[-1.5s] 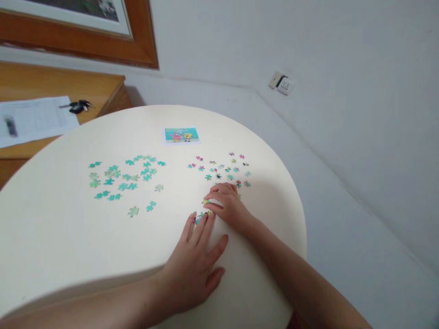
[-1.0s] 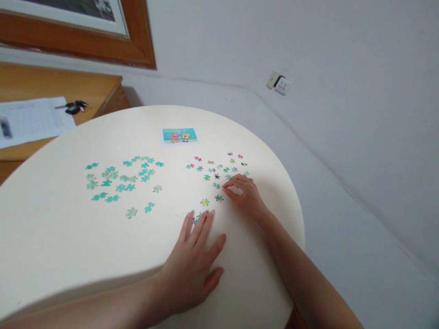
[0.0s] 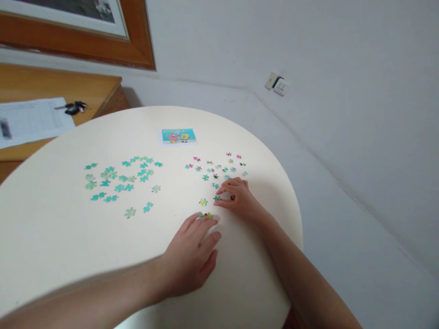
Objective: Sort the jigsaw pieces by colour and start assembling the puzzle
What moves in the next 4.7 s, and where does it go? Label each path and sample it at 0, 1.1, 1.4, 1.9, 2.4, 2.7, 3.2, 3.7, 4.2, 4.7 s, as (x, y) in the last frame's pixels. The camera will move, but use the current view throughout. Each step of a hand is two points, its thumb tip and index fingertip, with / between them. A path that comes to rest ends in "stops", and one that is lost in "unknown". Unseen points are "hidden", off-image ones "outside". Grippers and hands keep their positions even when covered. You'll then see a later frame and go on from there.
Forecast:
teal jigsaw piece: (217, 197) (217, 199) (217, 199) (212, 198) (205, 208) (203, 208) (201, 209) stops
left hand: (214, 250)/(219, 238) (199, 223)/(196, 216) stops
right hand: (214, 203)/(217, 197) (215, 202)/(217, 199) (214, 204)/(216, 200) (213, 198)/(212, 200) (206, 206)/(204, 208) (206, 206)/(203, 208) (203, 206)/(201, 208) stops

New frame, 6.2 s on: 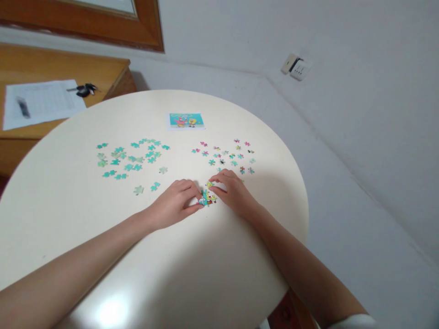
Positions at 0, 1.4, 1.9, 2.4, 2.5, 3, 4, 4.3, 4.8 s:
yellow jigsaw piece: (210, 185) (217, 187) stops
left hand: (203, 205)/(200, 202) (202, 204)/(200, 203) (202, 203)/(200, 202) (201, 202)/(199, 202) (200, 201)/(199, 202) (195, 198)/(188, 206) stops
right hand: (211, 187)/(209, 184) (218, 184)/(217, 180) (218, 185)/(217, 179) (221, 181)/(220, 175) (228, 174)/(227, 170) (249, 165)/(248, 158) (237, 184)/(243, 183) (238, 184)/(241, 184) (238, 184)/(237, 179)

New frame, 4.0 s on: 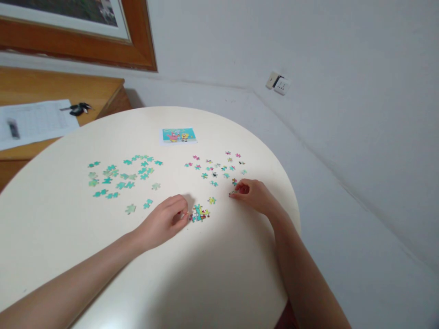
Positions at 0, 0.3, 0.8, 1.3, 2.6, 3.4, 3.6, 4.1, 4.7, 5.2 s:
green and yellow jigsaw piece: (231, 195) (231, 195) (230, 193) (231, 191) (201, 206) stops
left hand: (190, 212)/(181, 222) (190, 212)/(183, 221) (190, 212)/(183, 221) (190, 212)/(185, 221) (195, 219)/(201, 218) (195, 218)/(200, 218) (195, 218)/(201, 216) (193, 218)/(205, 212) stops
right hand: (231, 195)/(236, 195) (232, 195)/(235, 195) (231, 196)/(231, 191) (230, 195)/(234, 193) (204, 206)/(200, 206) (204, 206)/(200, 199) (204, 206)/(200, 200) (211, 199)/(211, 195) (211, 203)/(211, 200) (212, 203)/(211, 201)

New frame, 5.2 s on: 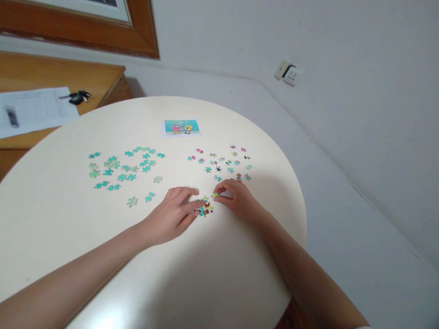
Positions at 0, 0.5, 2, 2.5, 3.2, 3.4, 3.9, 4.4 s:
left hand: (195, 211)/(206, 206) (195, 211)/(206, 205) (195, 211)/(206, 205) (200, 225)/(213, 211) (193, 206)/(203, 199) stops
right hand: (215, 198)/(214, 196) (213, 196)/(211, 199) (210, 197)/(212, 197) (216, 187)/(217, 188) (235, 171)/(234, 170) (243, 168)/(241, 166) (252, 166)/(253, 165) (252, 167)/(253, 165)

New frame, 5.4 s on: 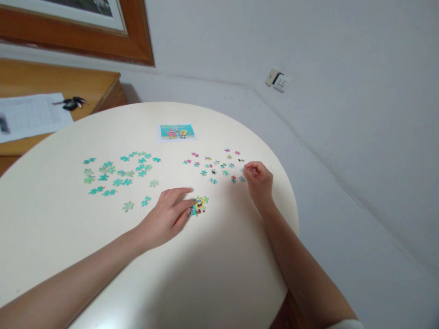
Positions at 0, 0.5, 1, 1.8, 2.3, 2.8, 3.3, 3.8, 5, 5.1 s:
left hand: (188, 209)/(197, 205) (188, 210)/(196, 206) (188, 209)/(197, 206) (188, 209)/(195, 207) (188, 209)/(196, 205) (195, 216)/(205, 205) (193, 213)/(201, 202) (190, 210)/(195, 197) stops
right hand: (244, 170)/(245, 168) (243, 170)/(244, 170) (243, 170)/(243, 170) (243, 170)/(243, 170) (243, 171)/(243, 170) (242, 170)/(243, 170) (238, 174)/(235, 170) (228, 170)/(228, 167) (221, 167)/(224, 162) (221, 167)/(223, 162)

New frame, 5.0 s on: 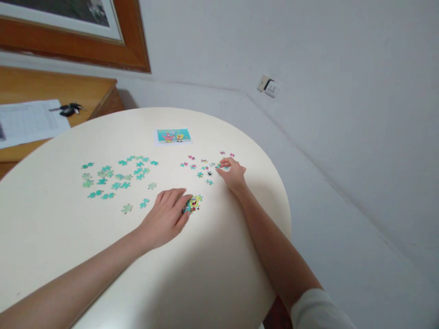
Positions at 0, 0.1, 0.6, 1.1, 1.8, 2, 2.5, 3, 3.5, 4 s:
partly assembled puzzle section: (193, 204) (193, 204) (194, 204) (194, 202) (191, 194) stops
yellow jigsaw piece: (199, 198) (199, 198) (199, 198) (200, 197) (194, 190) stops
teal patterned jigsaw piece: (218, 166) (218, 166) (220, 164) (217, 166) (201, 176) (198, 188) (199, 195) stops
left hand: (187, 210)/(192, 199) (187, 210)/(192, 199) (186, 209)/(196, 204) (185, 216)/(200, 214) (183, 211)/(197, 201) stops
right hand: (217, 169)/(220, 164) (217, 169)/(219, 164) (220, 165)/(221, 163) (218, 167)/(219, 165) (202, 179)/(200, 177) (198, 187)/(195, 187) (197, 193)/(197, 194) (197, 193)/(198, 196) (198, 194)/(199, 195) (200, 189)/(200, 189)

